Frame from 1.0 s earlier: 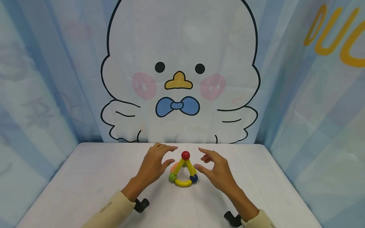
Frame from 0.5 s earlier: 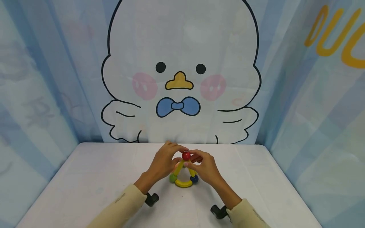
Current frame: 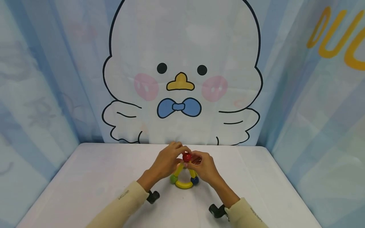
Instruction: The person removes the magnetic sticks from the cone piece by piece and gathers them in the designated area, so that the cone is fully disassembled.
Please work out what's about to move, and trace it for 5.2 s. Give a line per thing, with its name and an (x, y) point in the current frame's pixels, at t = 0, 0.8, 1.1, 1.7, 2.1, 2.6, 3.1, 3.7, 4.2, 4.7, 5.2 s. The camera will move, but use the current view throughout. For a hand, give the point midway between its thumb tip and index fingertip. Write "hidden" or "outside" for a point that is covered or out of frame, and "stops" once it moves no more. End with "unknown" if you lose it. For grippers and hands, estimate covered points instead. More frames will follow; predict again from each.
red magnetic ball: (187, 157) (183, 155) (174, 154) (146, 163) (141, 166) stops
straight yellow magnetic stick: (179, 170) (179, 170) (179, 170) (179, 170) (179, 170) (179, 170) (179, 170) (180, 169) (179, 169) (172, 170) (163, 178)
left hand: (188, 158) (186, 156) (176, 154) (148, 163) (143, 166) (143, 167) (156, 161) (185, 161) (183, 161) (170, 163) (154, 178)

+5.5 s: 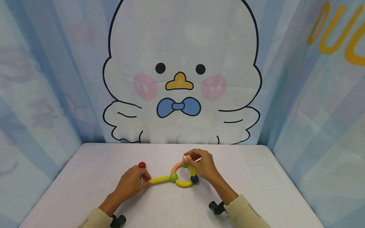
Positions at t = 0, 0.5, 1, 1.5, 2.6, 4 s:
straight yellow magnetic stick: (192, 168) (192, 169) (192, 168) (193, 168) (197, 168) (209, 180)
straight pink magnetic stick: (185, 158) (185, 158) (186, 159) (185, 163) (186, 173) (185, 173)
left hand: (152, 182) (163, 172) (185, 156) (186, 160) (188, 179) (187, 179)
right hand: (185, 156) (185, 156) (185, 157) (189, 158) (197, 161) (215, 179)

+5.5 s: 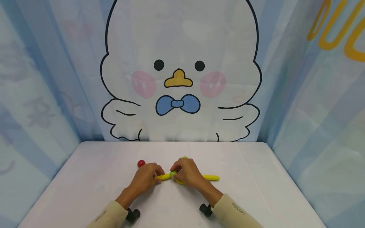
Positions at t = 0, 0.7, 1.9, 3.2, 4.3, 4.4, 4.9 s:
straight yellow magnetic stick: (161, 177) (144, 178) (121, 177) (116, 178) stops
straight pink magnetic stick: hidden hidden hidden (185, 172) (175, 164) (175, 164) (172, 164)
left hand: (164, 178) (146, 179) (125, 177) (186, 176) (175, 165) (174, 165) (168, 166)
right hand: (173, 174) (173, 174) (174, 172) (185, 157) stops

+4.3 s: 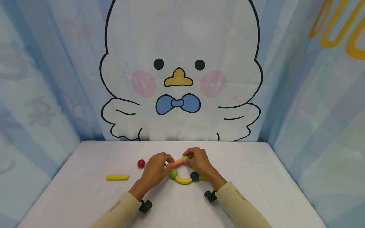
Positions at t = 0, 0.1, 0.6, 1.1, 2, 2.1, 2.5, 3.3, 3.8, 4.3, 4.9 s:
straight yellow magnetic stick: (204, 177) (204, 177) (204, 177) (204, 177) (204, 177) (204, 177) (204, 177) (204, 177) (203, 178) (203, 179) (214, 177)
straight pink magnetic stick: (175, 163) (174, 163) (172, 164) (153, 172) (145, 176) (146, 176) (143, 177) stops
left hand: (175, 165) (174, 165) (168, 166) (152, 172) (145, 176) (145, 176) (146, 175) (186, 174) (197, 175) stops
right hand: (185, 158) (185, 158) (184, 158) (185, 158) (184, 158) (185, 158) (185, 158) (196, 164) (203, 175) (203, 178) (214, 175)

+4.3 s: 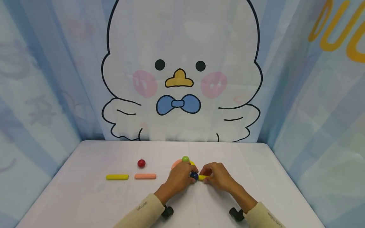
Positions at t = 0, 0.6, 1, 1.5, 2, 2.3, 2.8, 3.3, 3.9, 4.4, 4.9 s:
straight yellow magnetic stick: (204, 178) (215, 176) (227, 175) (231, 175) (236, 176) stops
curved yellow magnetic stick: (184, 182) (184, 182) (184, 182) (184, 182) (184, 182) (184, 182) (181, 181) (182, 183) (188, 186) (191, 187) (197, 190)
green magnetic ball: hidden hidden hidden hidden hidden (175, 172) (175, 174) (175, 172) (175, 171) (173, 169) (169, 164)
left hand: (198, 176) (198, 176) (197, 176) (197, 175) (188, 173) (179, 172) (178, 174) (178, 172) (179, 171) (178, 169) (172, 164)
right hand: (203, 178) (213, 175) (225, 174) (229, 174) (211, 171) (196, 174) (182, 179) (183, 182) (190, 176) (193, 175) (195, 176)

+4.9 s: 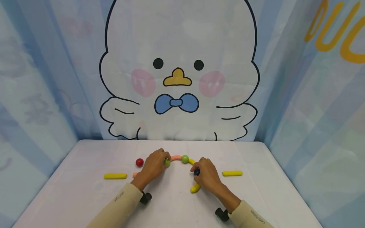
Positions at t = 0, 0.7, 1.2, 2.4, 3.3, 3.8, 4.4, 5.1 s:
curved yellow magnetic stick: (196, 188) (199, 188) (200, 188) (214, 185) (251, 187) stops
curved pink magnetic stick: (176, 158) (176, 156) (176, 155) (176, 155) (176, 155) (178, 154) (184, 152) (185, 151)
green magnetic ball: (167, 163) (168, 158) (166, 158) (166, 158) (166, 158) (169, 156) (175, 150) (176, 150)
left hand: (171, 163) (172, 157) (194, 168) (200, 173) (201, 174) (199, 175) (197, 176) (194, 175)
right hand: (194, 174) (195, 172) (201, 173) (212, 179) (248, 181) (247, 178) (220, 169) (197, 163)

